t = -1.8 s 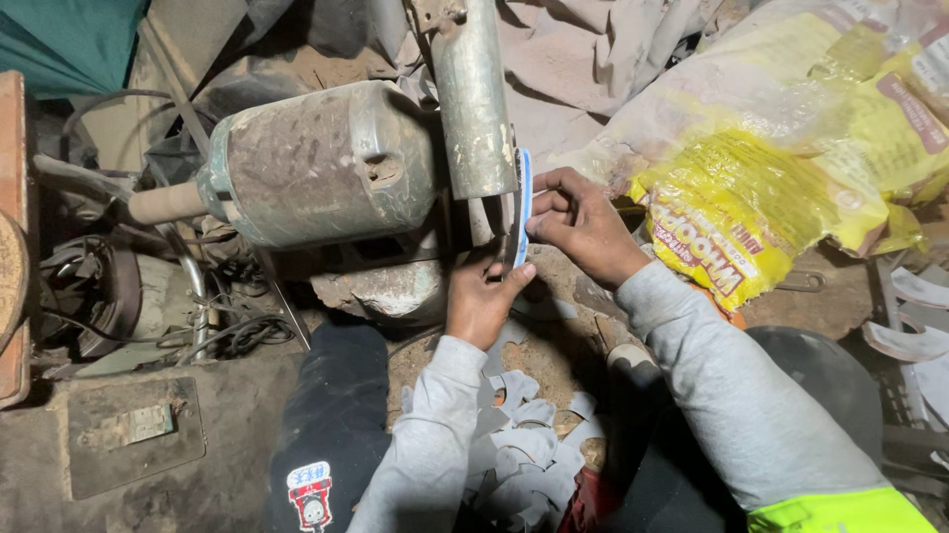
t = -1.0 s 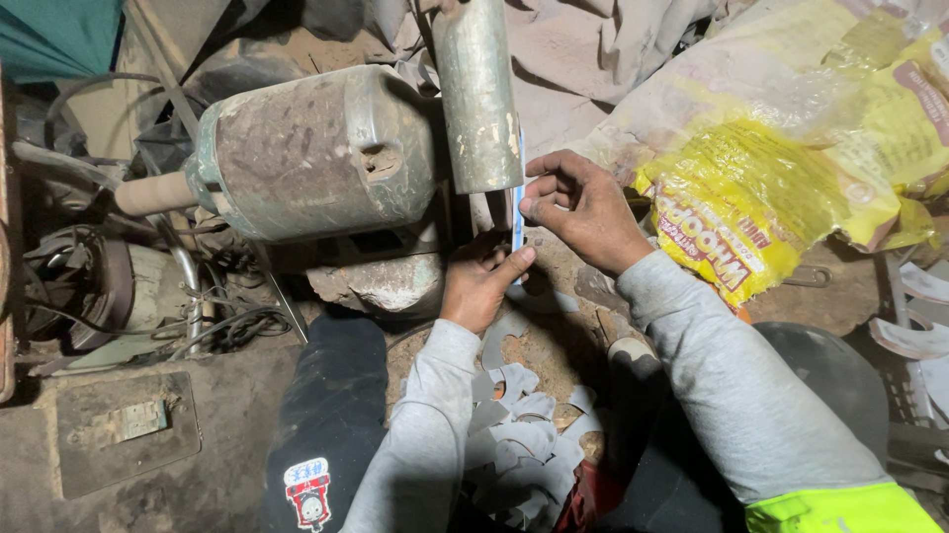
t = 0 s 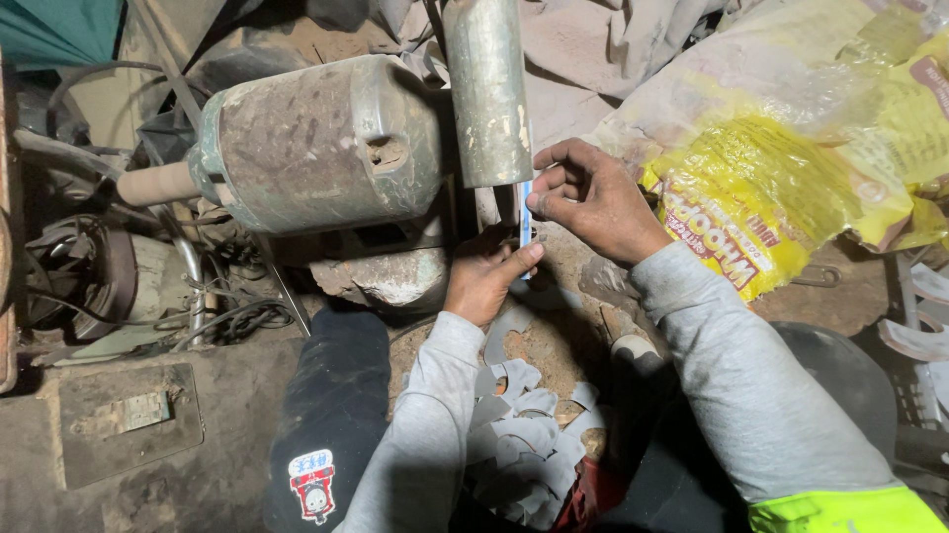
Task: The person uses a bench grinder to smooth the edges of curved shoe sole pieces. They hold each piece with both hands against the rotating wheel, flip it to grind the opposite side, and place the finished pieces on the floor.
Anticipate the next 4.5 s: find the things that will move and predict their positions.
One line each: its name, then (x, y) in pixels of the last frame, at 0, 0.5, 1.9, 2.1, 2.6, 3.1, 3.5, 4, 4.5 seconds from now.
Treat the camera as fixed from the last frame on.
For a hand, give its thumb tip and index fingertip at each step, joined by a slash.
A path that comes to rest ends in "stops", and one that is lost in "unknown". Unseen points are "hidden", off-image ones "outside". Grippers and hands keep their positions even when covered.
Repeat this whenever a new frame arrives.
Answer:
curved gray sole piece with blue edge: (525, 212) (524, 219) (525, 231) (539, 268) (533, 245) (527, 242) (541, 247) (542, 266) (554, 242)
left hand: (537, 250)/(530, 227) (537, 263)/(531, 240) (543, 298)/(528, 255) (522, 308)/(504, 264) (543, 302)/(517, 253) (550, 306)/(536, 262) (535, 297)/(516, 250) (534, 307)/(515, 268) (550, 300)/(526, 254)
right hand: (535, 203)/(535, 169) (533, 216)/(532, 183) (535, 253)/(534, 218) (547, 285)/(541, 226) (548, 268)/(547, 237) (539, 262)/(541, 239) (552, 271)/(539, 218) (559, 292)/(539, 245) (573, 248)/(561, 196)

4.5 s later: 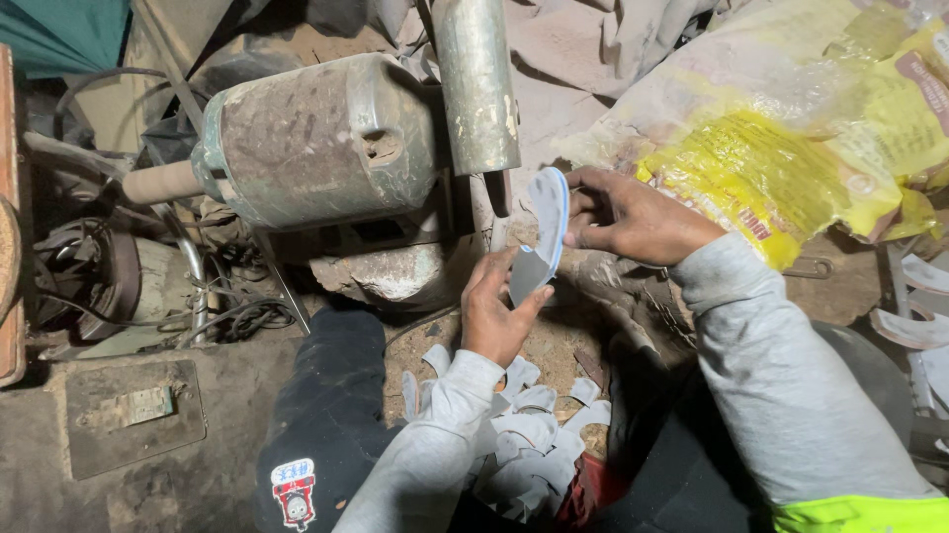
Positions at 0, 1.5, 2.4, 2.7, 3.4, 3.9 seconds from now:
curved gray sole piece with blue edge: (549, 237) (554, 270) (535, 200) (522, 213) (536, 204) (523, 216)
left hand: (546, 293)/(522, 249) (555, 335)/(562, 301) (536, 268)/(520, 222) (532, 261)/(529, 222) (537, 270)/(523, 223) (528, 260)/(528, 222)
right hand: (567, 241)/(554, 191) (572, 267)/(550, 192) (536, 218)/(540, 190) (527, 213)/(527, 187) (537, 217)/(534, 188) (528, 208)/(537, 182)

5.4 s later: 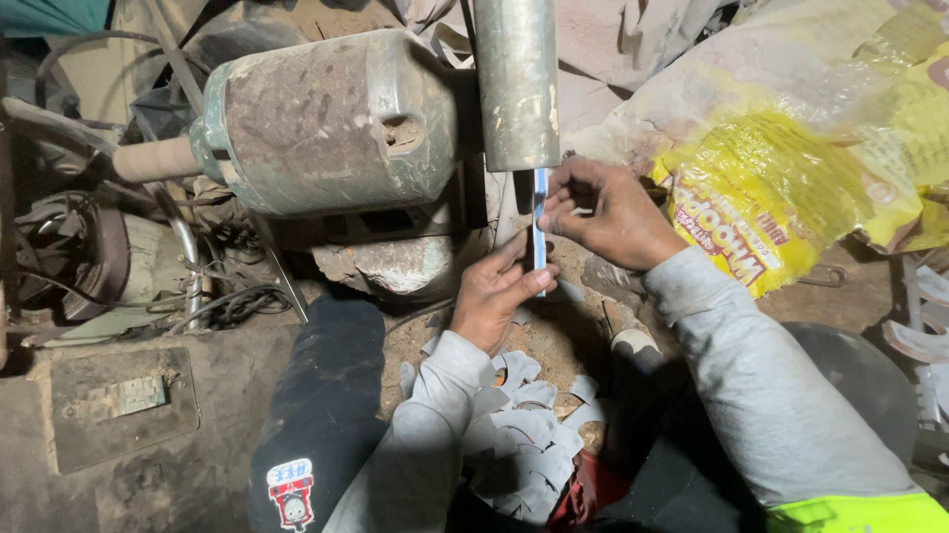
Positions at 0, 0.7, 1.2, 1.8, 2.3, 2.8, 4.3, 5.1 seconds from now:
curved gray sole piece with blue edge: (538, 228) (538, 215) (536, 247) (541, 219) (528, 262) (538, 244) (509, 258) (554, 201)
left hand: (543, 279)/(534, 234) (545, 259)/(540, 216) (542, 301)/(541, 265) (545, 264)/(540, 221) (543, 316)/(507, 269) (547, 298)/(544, 259) (503, 308)/(478, 262) (557, 274)/(536, 223)
right hand: (547, 223)/(553, 202) (544, 201)/(553, 174) (542, 246)/(550, 225) (545, 199)/(555, 176) (540, 270)/(538, 240) (540, 222)/(552, 206) (551, 288)/(532, 247) (559, 223)/(555, 179)

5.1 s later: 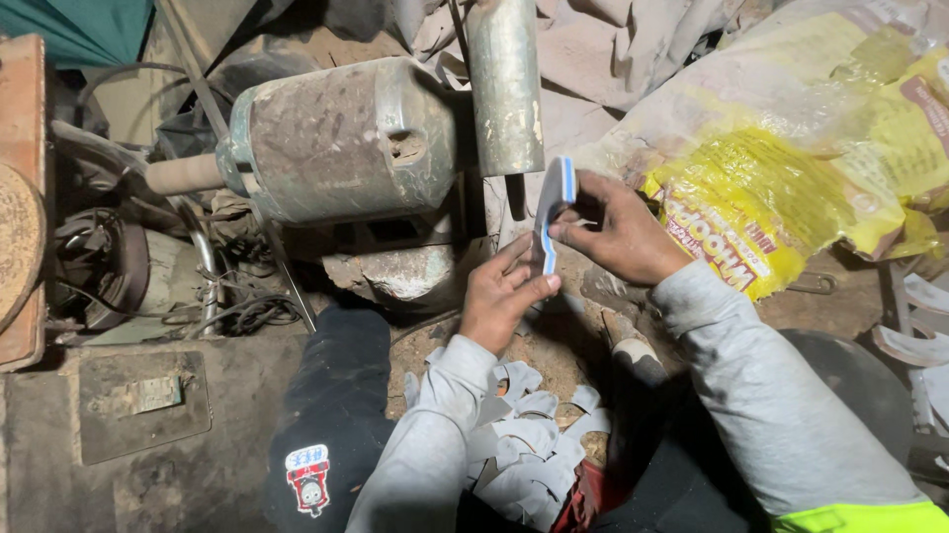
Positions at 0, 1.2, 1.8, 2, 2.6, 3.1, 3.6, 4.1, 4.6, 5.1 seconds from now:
curved gray sole piece with blue edge: (550, 212) (527, 324) hidden hidden hidden hidden hidden hidden hidden hidden
curved gray sole piece with orange edge: hidden hidden hidden hidden hidden hidden (558, 239) (557, 251) (546, 231) (549, 259)
left hand: (554, 281)/(534, 233) (479, 303)/(479, 294) (485, 421)/(507, 385) (504, 431)/(522, 419) (522, 339)/(517, 326) (564, 320)/(561, 303) (567, 272)/(557, 249) (576, 262)/(593, 259) (559, 236)/(578, 235) (569, 288)/(563, 282)
right hand: (555, 232)/(551, 191) (588, 327)/(552, 294) (593, 268)/(588, 237) (596, 258)/(592, 217) (600, 255)/(588, 217) (618, 212)/(622, 193) (597, 193)/(603, 220) (543, 196)/(552, 198) (537, 169)/(543, 178) (552, 214)/(557, 210)

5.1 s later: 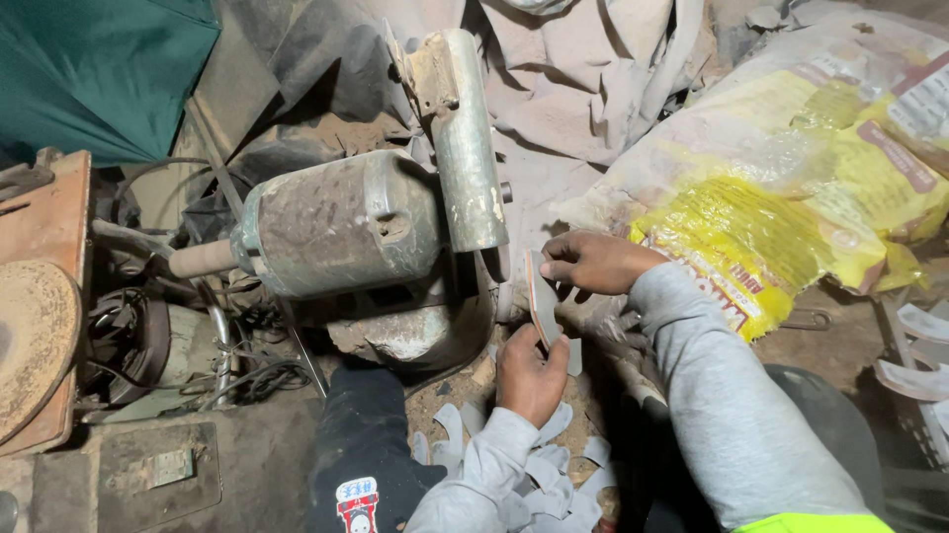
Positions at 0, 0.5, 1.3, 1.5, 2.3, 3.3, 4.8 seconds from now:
curved gray sole piece with orange edge: (544, 311) (541, 292) (550, 325) (535, 311) (539, 295) (535, 304) (545, 277)
left hand: (565, 338)/(560, 332) (550, 295)/(570, 292) (570, 343)/(576, 336) (547, 345)/(541, 337) (556, 303)/(570, 304) (543, 344)/(535, 325) (540, 312)/(558, 324)
right hand: (542, 269)/(548, 264) (525, 237)/(539, 241) (534, 281)/(549, 287) (548, 280)/(546, 278) (529, 251)/(539, 247) (548, 282)/(550, 289) (522, 234)/(541, 245)

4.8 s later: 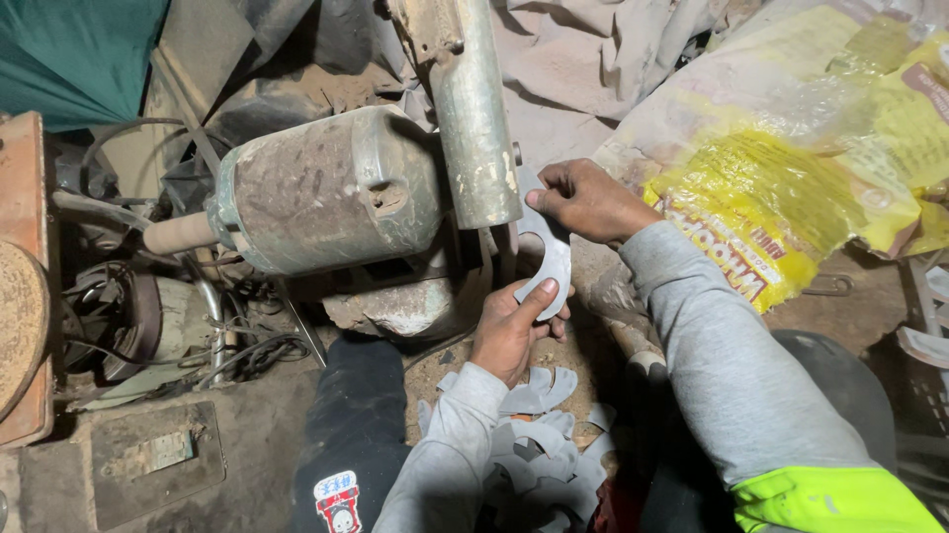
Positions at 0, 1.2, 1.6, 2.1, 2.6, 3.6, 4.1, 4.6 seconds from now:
curved gray sole piece with orange edge: (553, 246) (598, 233) (590, 238) (589, 236) (588, 235) (553, 272) (569, 269) (587, 250)
left hand: (548, 283)/(567, 295) (645, 291)/(648, 296) (642, 289)/(644, 303) (641, 283)/(646, 287) (630, 278)/(639, 276) (551, 318)/(544, 305) (566, 321)/(563, 304) (632, 305)/(637, 310)
right hand: (528, 199)/(548, 211) (564, 226)/(567, 207) (551, 222)/(562, 226) (547, 217)/(560, 225) (547, 207)/(551, 198) (563, 259)/(555, 241) (571, 244)/(567, 230) (544, 232)/(557, 238)

